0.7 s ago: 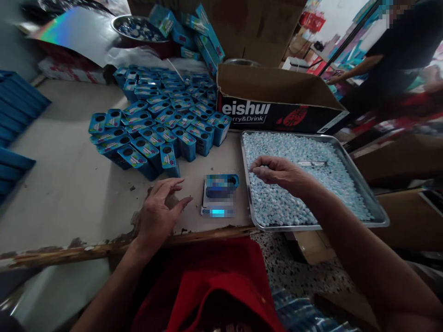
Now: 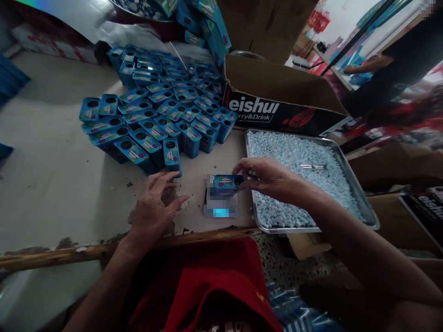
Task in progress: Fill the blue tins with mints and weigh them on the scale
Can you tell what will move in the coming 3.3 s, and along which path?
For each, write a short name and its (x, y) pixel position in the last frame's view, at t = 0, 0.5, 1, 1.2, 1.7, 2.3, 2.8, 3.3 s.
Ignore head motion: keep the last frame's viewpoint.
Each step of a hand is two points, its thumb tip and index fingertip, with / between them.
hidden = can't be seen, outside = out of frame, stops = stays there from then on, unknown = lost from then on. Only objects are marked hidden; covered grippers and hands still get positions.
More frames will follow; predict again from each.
left hand: (187, 194)/(178, 174) (193, 198)/(186, 179) (202, 204)/(192, 181) (212, 200)/(206, 177) (208, 200)/(201, 175) (203, 200)/(198, 176) (203, 199)/(200, 177) (237, 195)/(242, 184)
right hand: (242, 184)/(234, 177) (275, 180)/(274, 174) (258, 177)/(259, 178) (242, 182)/(246, 182) (260, 171)/(258, 163) (249, 180)/(243, 182) (240, 180)/(235, 179) (221, 139)/(214, 136)

